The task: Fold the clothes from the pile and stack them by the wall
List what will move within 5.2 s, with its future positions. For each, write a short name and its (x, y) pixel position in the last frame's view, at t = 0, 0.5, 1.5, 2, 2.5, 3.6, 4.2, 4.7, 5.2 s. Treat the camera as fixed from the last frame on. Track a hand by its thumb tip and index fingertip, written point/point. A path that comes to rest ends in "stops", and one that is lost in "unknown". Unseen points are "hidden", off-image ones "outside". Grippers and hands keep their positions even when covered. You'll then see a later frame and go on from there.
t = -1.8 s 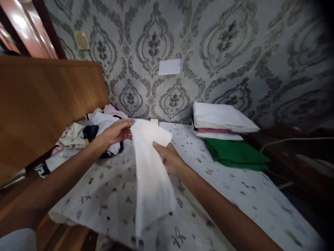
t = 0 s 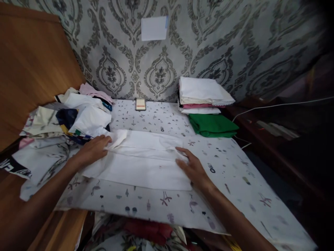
white FILA T-shirt: (144, 160) (166, 174) (159, 173) (153, 177) (156, 177) (159, 153) (157, 153) (158, 151) (155, 151)
left hand: (106, 150)/(110, 144) (99, 148)/(99, 148) (112, 149)/(119, 147) (98, 169)/(101, 166) unknown
right hand: (176, 157)/(177, 148) (225, 170)/(224, 167) (201, 158)/(197, 155) (203, 158)/(198, 155) (220, 147)/(214, 147) (193, 115)/(192, 112) (137, 113)/(137, 113) stops

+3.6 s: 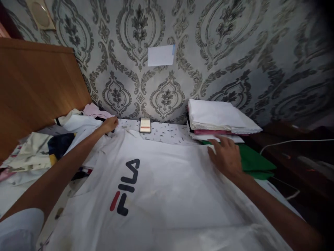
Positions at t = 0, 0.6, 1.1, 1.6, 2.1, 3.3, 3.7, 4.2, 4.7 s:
white FILA T-shirt: (164, 192) (161, 188) (162, 185) (159, 186) (152, 201) (161, 194) (158, 205) (151, 195) (155, 205)
bundle of white and navy clothes: (73, 134) (73, 134) (73, 134) (73, 134) (73, 134) (83, 125) (79, 125) stops
left hand: (117, 125)/(120, 124) (113, 138)/(111, 137) (123, 139)/(126, 138) unknown
right hand: (207, 146)/(204, 141) (139, 136)/(139, 136) (142, 135)/(138, 135) (140, 138)/(140, 136) (174, 186)/(171, 173) (200, 200)/(195, 186) (210, 215)/(205, 198) outside outside

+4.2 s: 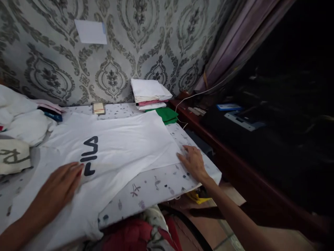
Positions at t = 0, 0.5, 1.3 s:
white FILA T-shirt: (112, 150) (116, 153) (122, 166)
left hand: (80, 181)/(86, 169) (75, 210)/(94, 200) (86, 164)/(87, 154)
right hand: (179, 153)/(181, 146) (176, 154)/(172, 153) (146, 160)/(143, 150)

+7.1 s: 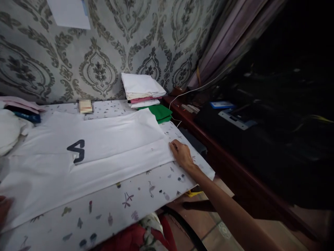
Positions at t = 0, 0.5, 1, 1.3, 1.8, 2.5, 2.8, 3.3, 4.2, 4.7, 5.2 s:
white FILA T-shirt: (99, 153) (111, 151) (110, 150) (110, 152) (110, 151) (115, 149) (116, 148) (115, 146) (113, 148) (112, 153) (117, 153)

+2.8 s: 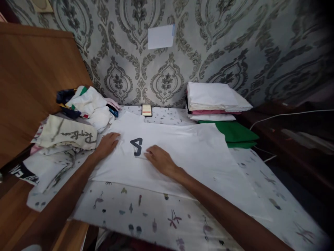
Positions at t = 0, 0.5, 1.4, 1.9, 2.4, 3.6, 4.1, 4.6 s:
white FILA T-shirt: (170, 157) (168, 155) (167, 156) (163, 160) (164, 161) (167, 166) (155, 163) (156, 164)
left hand: (117, 140)/(120, 136) (116, 139)/(119, 136) (116, 139)/(120, 137) (117, 137)/(119, 135) (130, 115)/(130, 111) (108, 165)/(114, 162) unknown
right hand: (147, 153)/(147, 154) (135, 151)/(134, 152) (131, 153)/(139, 149) (153, 140)/(152, 138) (197, 128)/(192, 126) (231, 158)/(225, 155) (239, 162)/(230, 157) (238, 148)/(231, 151)

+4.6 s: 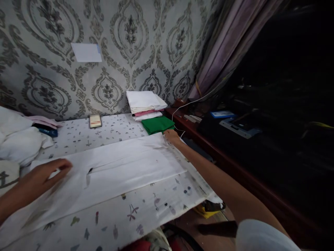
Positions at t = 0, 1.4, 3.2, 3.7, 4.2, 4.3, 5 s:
white FILA T-shirt: (115, 171) (114, 170) (123, 167) (122, 166) (117, 168) (114, 171) (114, 165)
right hand: (165, 133)/(163, 137) (163, 139)/(163, 136) (146, 142)/(144, 141) (146, 141)/(145, 140) unknown

